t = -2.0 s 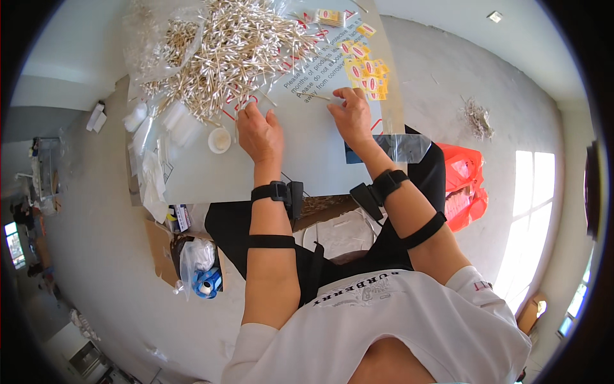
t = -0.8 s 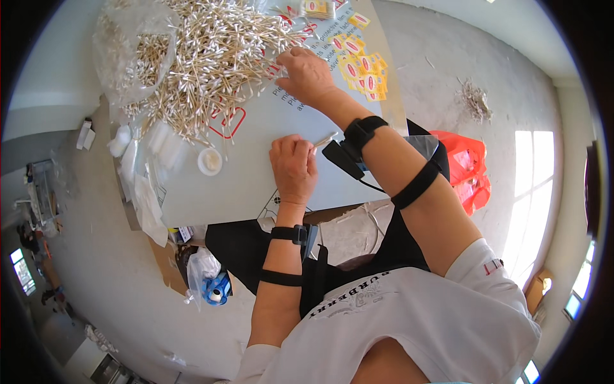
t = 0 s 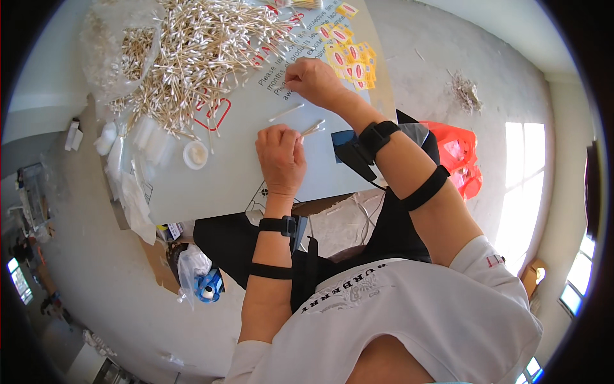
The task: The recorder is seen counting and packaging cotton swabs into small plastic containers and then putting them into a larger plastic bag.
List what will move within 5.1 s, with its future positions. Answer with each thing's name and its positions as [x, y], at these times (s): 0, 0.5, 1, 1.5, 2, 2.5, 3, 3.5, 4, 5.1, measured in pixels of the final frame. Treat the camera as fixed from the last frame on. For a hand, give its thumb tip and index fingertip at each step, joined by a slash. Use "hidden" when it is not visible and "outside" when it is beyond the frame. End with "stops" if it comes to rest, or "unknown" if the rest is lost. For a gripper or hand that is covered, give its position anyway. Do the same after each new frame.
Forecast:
bunch of cotton swabs: [306, 132] [300, 129] [306, 133] [306, 131] [306, 125] [314, 141] stops
left hand: [300, 139]/[298, 137] [308, 134]/[286, 105] [322, 149]/[291, 117] [319, 149]/[292, 117] [320, 143]/[295, 111] [325, 159]/[303, 124] [328, 157]/[305, 123] unknown
right hand: [290, 84]/[294, 81] [306, 115]/[303, 113] [321, 134]/[318, 126] [317, 120]/[317, 118] [317, 117]/[317, 114] [288, 79]/[298, 71] [303, 78]/[303, 77] [314, 110]/[314, 105] [297, 99]/[294, 94] [311, 118]/[316, 115]

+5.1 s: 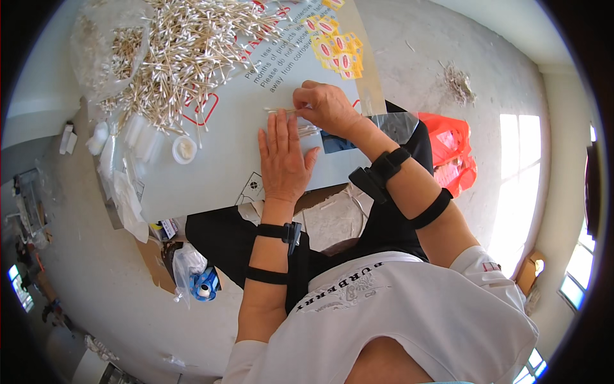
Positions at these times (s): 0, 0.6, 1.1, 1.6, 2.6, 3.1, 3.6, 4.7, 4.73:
bunch of cotton swabs: [301, 130] [304, 133] [300, 129] [287, 131] [294, 130] [296, 127] stops
left hand: [316, 149]/[291, 116] [309, 149]/[292, 114] [311, 147]/[289, 117] [298, 143]/[268, 113] [292, 141]/[270, 112] [305, 141]/[284, 110] [311, 152]/[287, 117] stops
right hand: [299, 111]/[304, 108] [263, 68]/[271, 65] [308, 108]/[307, 104] [302, 124]/[299, 115] [300, 108]/[303, 105] [301, 108]/[304, 106] [263, 69]/[264, 66] [257, 64]/[257, 59] [261, 69]/[259, 64]

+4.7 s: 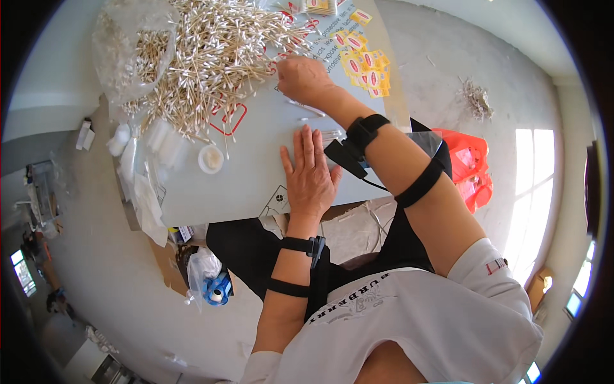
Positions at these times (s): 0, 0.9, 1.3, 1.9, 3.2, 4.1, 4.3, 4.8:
bunch of cotton swabs: [325, 138] [345, 140] [357, 139] [330, 154] [330, 156] [349, 144] [349, 140] [346, 138]
left hand: [339, 165]/[317, 131] [356, 153]/[328, 122] [364, 157]/[340, 125] [313, 143]/[298, 118] [332, 165]/[310, 133] [335, 138]/[312, 115] [337, 137]/[319, 112] [356, 157]/[333, 127]
right hand: [289, 78]/[288, 73] [339, 117]/[340, 115] [369, 116]/[364, 106] [348, 132]/[345, 116] [348, 139]/[345, 118] [357, 126]/[350, 109] [358, 121]/[351, 105] [357, 116]/[347, 102]

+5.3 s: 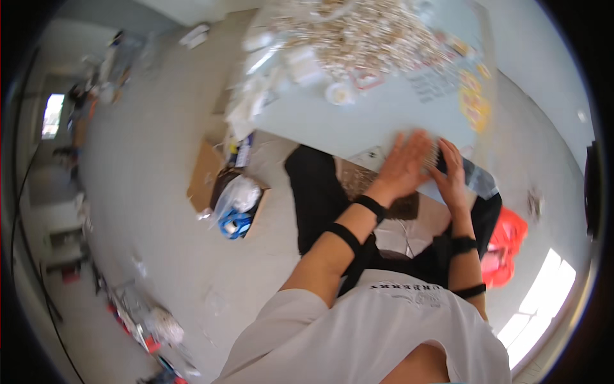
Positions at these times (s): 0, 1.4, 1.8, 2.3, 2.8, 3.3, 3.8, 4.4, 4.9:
bunch of cotton swabs: [429, 160] [415, 157] [415, 158] [420, 155] [419, 159] [433, 154] [453, 165] [462, 171] [465, 170]
left hand: [428, 175]/[426, 139] [416, 177]/[416, 141] [415, 179]/[415, 141] [417, 178]/[418, 142] [417, 180]/[418, 141] [429, 181]/[428, 142] [449, 191]/[453, 154] [456, 197]/[461, 161] [461, 194]/[466, 158]
right hand: [432, 169]/[440, 142] [413, 168]/[420, 147] [418, 169]/[421, 149] [425, 155]/[425, 153] [419, 168]/[423, 151] [463, 177]/[470, 180] [468, 178]/[470, 184] stops

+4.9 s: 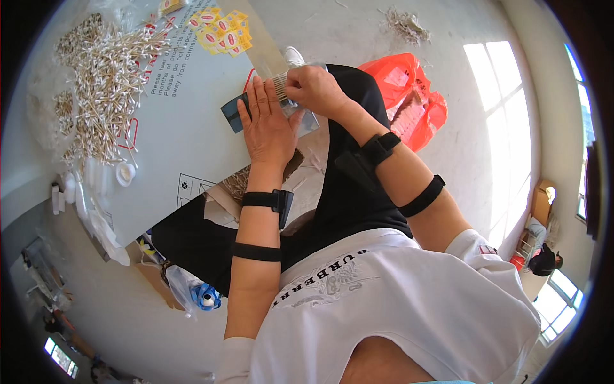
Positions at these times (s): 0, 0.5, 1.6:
left hand: [300, 110]/[266, 79] [273, 116]/[274, 110] [269, 110]/[270, 111]
right hand: [289, 91]/[296, 92] [304, 90]/[305, 86] [311, 68]/[323, 60]

